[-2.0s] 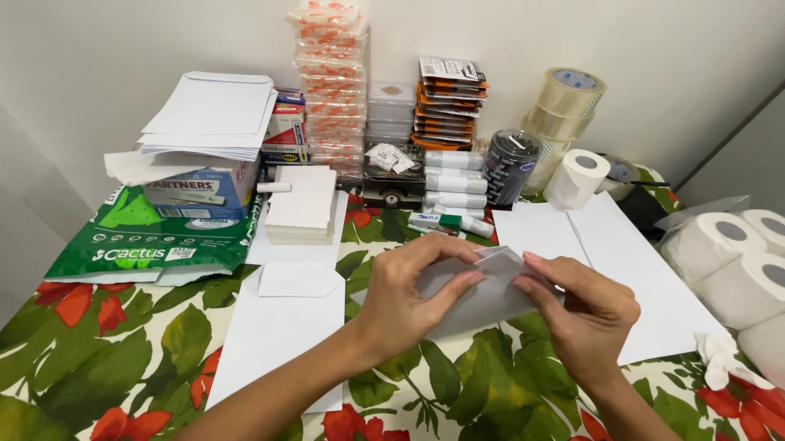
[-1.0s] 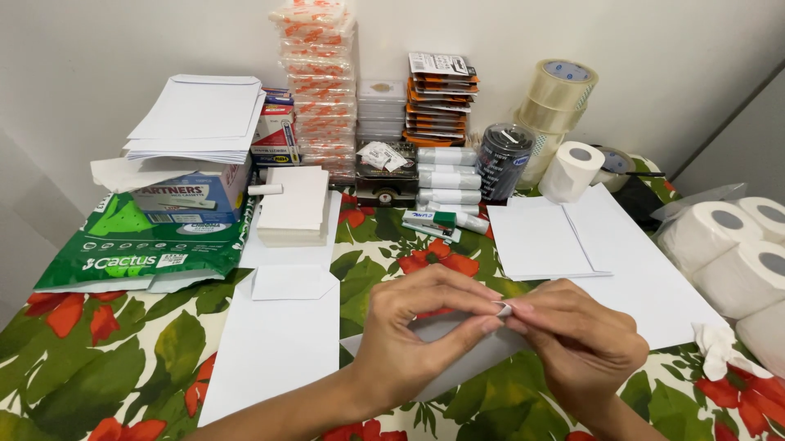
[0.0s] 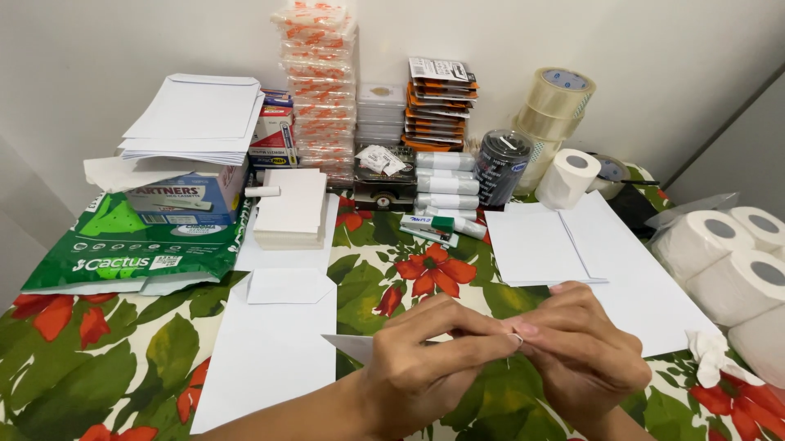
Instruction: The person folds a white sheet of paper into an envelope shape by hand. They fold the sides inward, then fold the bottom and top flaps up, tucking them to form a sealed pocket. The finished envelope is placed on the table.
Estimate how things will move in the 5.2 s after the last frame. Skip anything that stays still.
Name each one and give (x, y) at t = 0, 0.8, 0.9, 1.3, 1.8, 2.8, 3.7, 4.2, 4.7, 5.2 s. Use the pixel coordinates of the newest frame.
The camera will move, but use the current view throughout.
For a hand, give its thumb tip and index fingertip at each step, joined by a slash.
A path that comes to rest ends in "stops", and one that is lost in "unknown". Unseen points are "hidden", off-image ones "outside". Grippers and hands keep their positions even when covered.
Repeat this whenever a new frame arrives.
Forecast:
white paper envelope: (439, 345) (437, 365) (437, 366) (444, 371) (443, 365) (436, 384) (461, 343) (474, 341) (468, 367) (492, 381)
left hand: (501, 339)/(513, 341) (495, 342)/(510, 356) (497, 343)/(510, 356) (515, 346)/(514, 356) (507, 344)/(494, 333) (493, 343)/(476, 326) (487, 295)/(477, 295) (486, 302)/(478, 301) (486, 304)/(477, 308) (479, 292)/(469, 293)
right hand: (512, 337)/(521, 331) (517, 348)/(517, 342) (514, 346)/(517, 342) (524, 344)/(520, 343) (520, 348)/(529, 345) (510, 297)/(504, 306) (493, 304)/(504, 282) (495, 299)/(497, 291) (490, 310)/(494, 301) (486, 292)/(481, 290)

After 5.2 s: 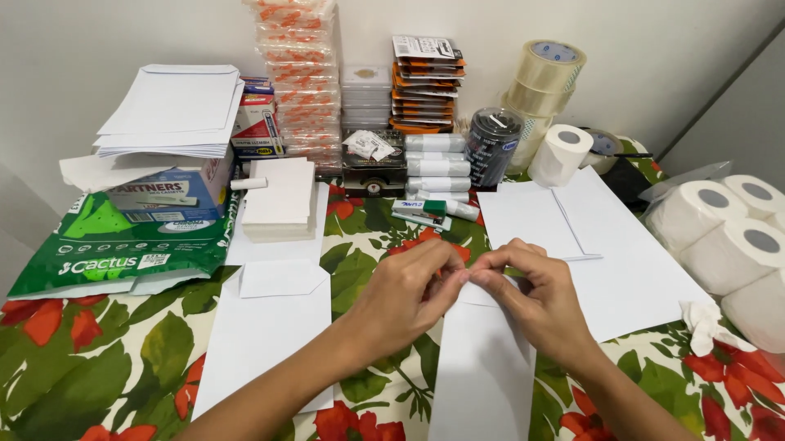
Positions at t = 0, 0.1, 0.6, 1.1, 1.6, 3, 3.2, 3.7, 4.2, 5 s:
white paper envelope: (483, 365) (469, 366) (440, 328) (435, 287) (462, 267) (512, 334) (498, 320) (486, 322) (480, 318) (494, 292)
left hand: (467, 276)/(457, 278) (465, 273)/(452, 282) (449, 251)/(431, 257) (422, 222)/(402, 235) (418, 225)/(411, 201) (502, 264)/(509, 250) (485, 260)/(486, 236) (461, 242)/(466, 233) (457, 237)/(460, 236) (456, 246)/(461, 245)
right hand: (475, 275)/(470, 274) (470, 280)/(468, 278) (479, 266)/(471, 253) (512, 245)/(508, 240) (559, 202)/(554, 198) (518, 280)/(547, 250) (504, 283)/(519, 255) (486, 292)/(504, 262) (482, 286)/(500, 267) (527, 285)/(514, 289)

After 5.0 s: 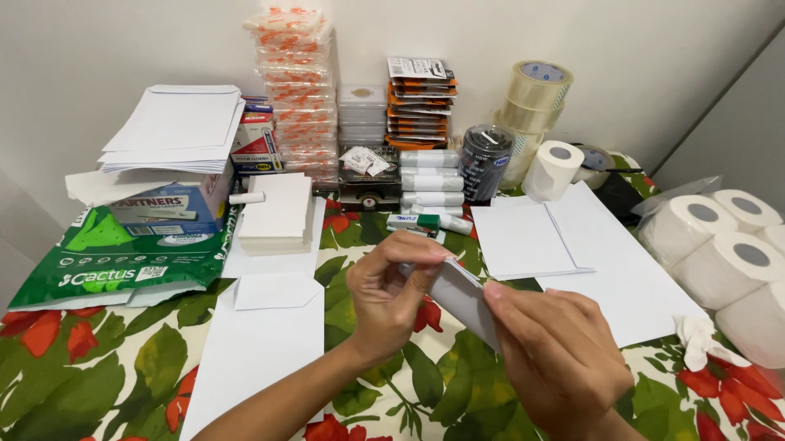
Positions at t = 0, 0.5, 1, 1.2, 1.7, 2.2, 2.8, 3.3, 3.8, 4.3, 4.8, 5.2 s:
white paper envelope: (472, 306) (473, 296) (479, 304) (479, 305) (480, 308) (465, 298) (531, 329) (462, 363) (441, 386) (443, 385) (450, 401) (445, 388)
left hand: (436, 261)/(441, 261) (443, 255)/(447, 251) (456, 267)/(459, 268) (451, 262)/(456, 264) (454, 268)/(458, 270) (454, 256)/(455, 245) (410, 261)/(414, 278) (395, 302)/(401, 306) (405, 314)/(408, 315) (397, 313)/(397, 316) (404, 329)/(401, 331) (390, 303)/(395, 300)
right hand: (503, 300)/(490, 304) (502, 294)/(489, 288) (472, 292)/(479, 273) (476, 288)/(482, 284) (480, 290)/(483, 294) (464, 293)/(482, 285) (590, 243)/(596, 233) (502, 291)/(511, 281) (413, 319)/(410, 312) (438, 310)/(431, 308) (420, 334)/(420, 330) (439, 316)/(432, 312)

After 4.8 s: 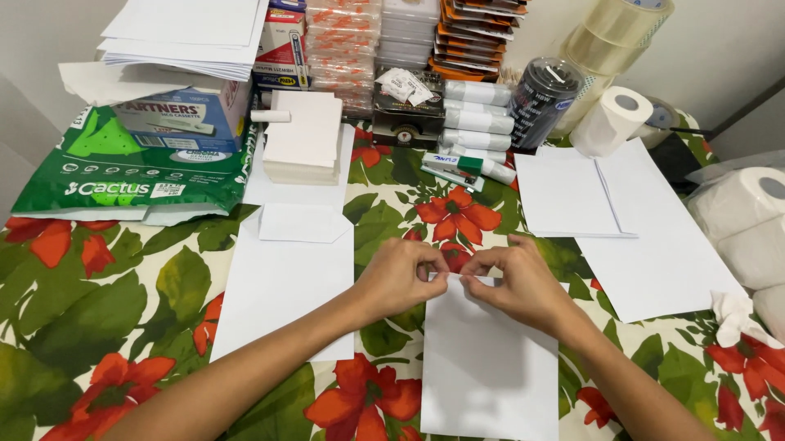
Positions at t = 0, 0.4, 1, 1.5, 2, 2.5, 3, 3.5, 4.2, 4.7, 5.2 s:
white paper envelope: (491, 355) (488, 343) (488, 340) (486, 346) (484, 358) (464, 331) (456, 351) (469, 365) (477, 360) (477, 360) (462, 336)
left hand: (447, 279)/(442, 280) (436, 251)/(440, 247) (454, 261)/(457, 257) (467, 284)/(472, 278) (472, 298)/(482, 302) (480, 276)/(476, 235) (481, 285)/(456, 317) (479, 294)/(454, 317) (480, 291)/(426, 301) (476, 288)/(428, 304) (449, 254)/(437, 275)
right hand: (464, 285)/(463, 281) (488, 270)/(479, 264) (494, 268)/(489, 261) (490, 276)/(484, 268) (489, 292)/(488, 290) (514, 271)/(514, 267) (492, 274)/(486, 267) (497, 278)/(483, 264) (477, 271)/(471, 269) (474, 269)/(473, 273) (496, 262)/(487, 256)

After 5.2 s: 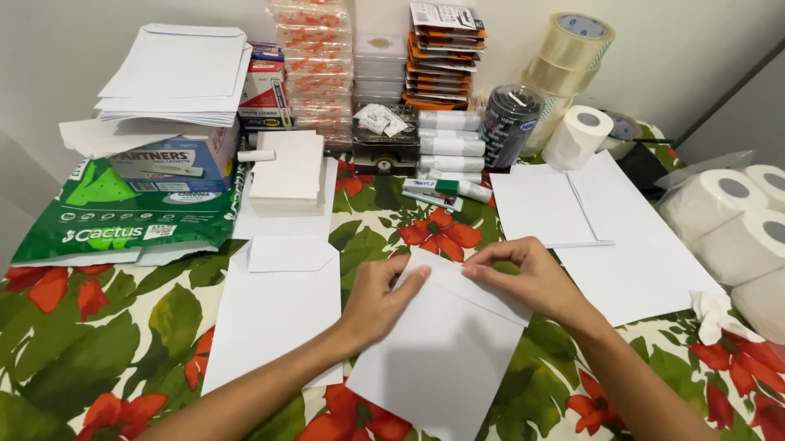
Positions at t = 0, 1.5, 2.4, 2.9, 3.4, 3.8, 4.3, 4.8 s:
white paper envelope: (439, 348) (471, 306) (399, 284) stops
left hand: (423, 270)/(413, 292) (467, 291)/(486, 270) (437, 364)/(448, 330) (447, 381)/(459, 334) (437, 375)/(453, 341) (442, 376)/(459, 337) stops
right hand: (466, 274)/(458, 270) (493, 275)/(493, 251) (474, 328)/(468, 329) (466, 329)/(470, 327) (459, 329)/(468, 326) (461, 325)/(467, 325) (459, 327)/(468, 324) (467, 316)/(472, 312)

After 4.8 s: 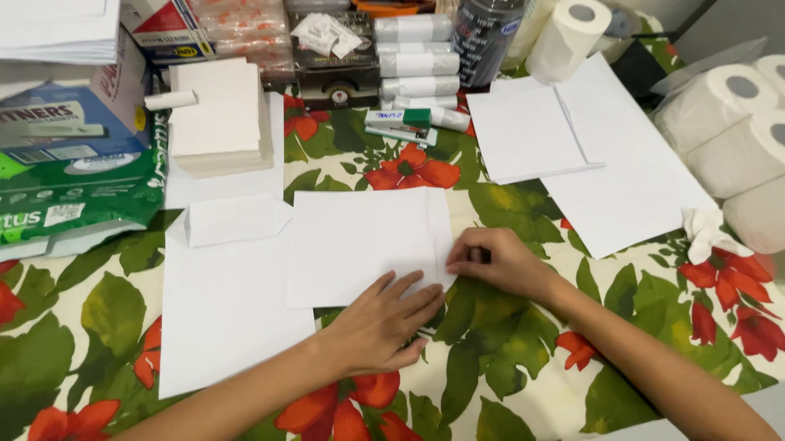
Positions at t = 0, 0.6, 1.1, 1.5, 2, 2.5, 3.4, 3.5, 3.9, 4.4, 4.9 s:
white paper envelope: (370, 247) (367, 250) (370, 258) (401, 305) (411, 330) (407, 336) (419, 339) (419, 340) (416, 342) (411, 339) (416, 349)
left hand: (427, 340)/(443, 297) (426, 343)/(439, 299) (435, 351)/(452, 298) (437, 227)/(441, 224) (435, 225)/(442, 234) (443, 247)/(446, 248) (441, 235)/(439, 259) (450, 252)/(443, 264) (455, 258)/(446, 268) (454, 253)/(447, 261) (454, 256)/(450, 267)
right hand: (447, 271)/(452, 266) (473, 285)/(459, 241) (438, 209)/(445, 200) (455, 227)/(455, 203) (468, 243)/(459, 250) (472, 246)/(466, 235) (464, 261)/(460, 261) (465, 263)/(461, 262) (466, 266)/(463, 265) (462, 265)/(463, 256) (466, 272)/(467, 271)

